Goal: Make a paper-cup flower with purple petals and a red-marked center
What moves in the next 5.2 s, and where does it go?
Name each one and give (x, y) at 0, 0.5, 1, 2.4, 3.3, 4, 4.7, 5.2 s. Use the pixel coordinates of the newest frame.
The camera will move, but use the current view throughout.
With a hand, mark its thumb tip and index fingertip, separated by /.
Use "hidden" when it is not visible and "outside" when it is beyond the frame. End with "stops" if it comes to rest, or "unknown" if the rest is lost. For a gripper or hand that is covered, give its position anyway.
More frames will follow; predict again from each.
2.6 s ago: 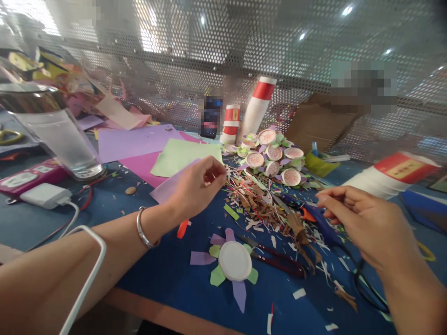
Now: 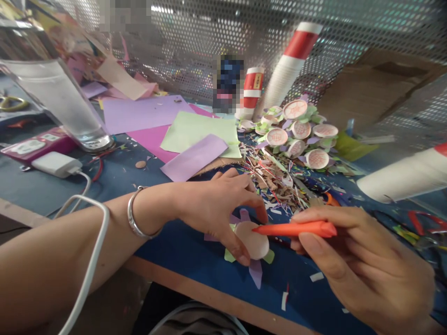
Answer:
orange-red marker pen: (295, 230) (295, 227) (291, 229) (300, 239) (297, 227) (297, 235) (294, 240) (298, 235)
left hand: (247, 265)/(265, 224) (245, 262)/(258, 230) stops
right hand: (298, 232)/(294, 218) (291, 227)/(285, 220) (286, 231)/(280, 220) (299, 235)/(290, 239) (294, 223)/(287, 221) (293, 231)/(286, 231) (293, 237)/(284, 233) (298, 231)/(287, 231)

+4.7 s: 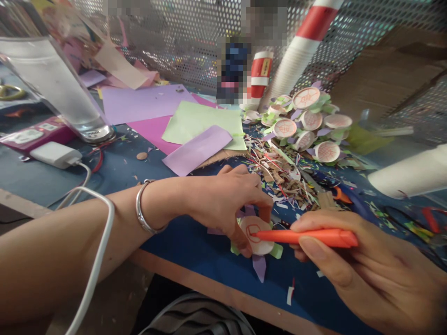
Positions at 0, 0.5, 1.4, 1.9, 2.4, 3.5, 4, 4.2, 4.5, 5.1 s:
orange-red marker pen: (305, 237) (310, 232) (312, 234) (313, 235) (309, 229) hidden (300, 235) (305, 233) (312, 232) (308, 238)

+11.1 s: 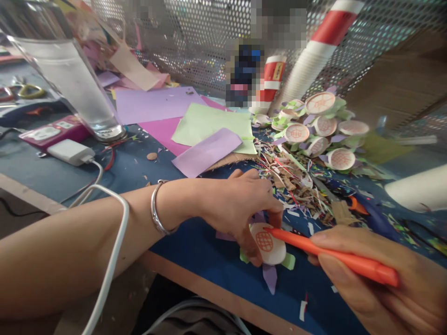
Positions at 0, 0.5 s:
orange-red marker pen: (330, 255) (322, 251)

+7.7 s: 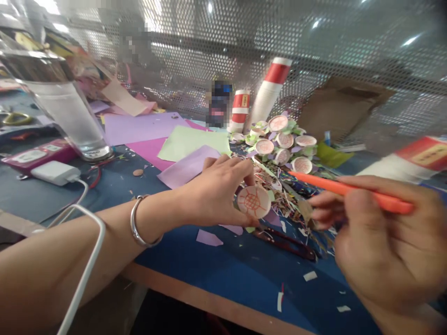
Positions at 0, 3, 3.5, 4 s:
paper-cup flower with purple and green petals: (253, 202) (260, 187) (247, 236) (239, 231)
left hand: (255, 224)/(248, 190) (258, 191)/(261, 188) (258, 238)/(261, 217) (231, 253)/(243, 215)

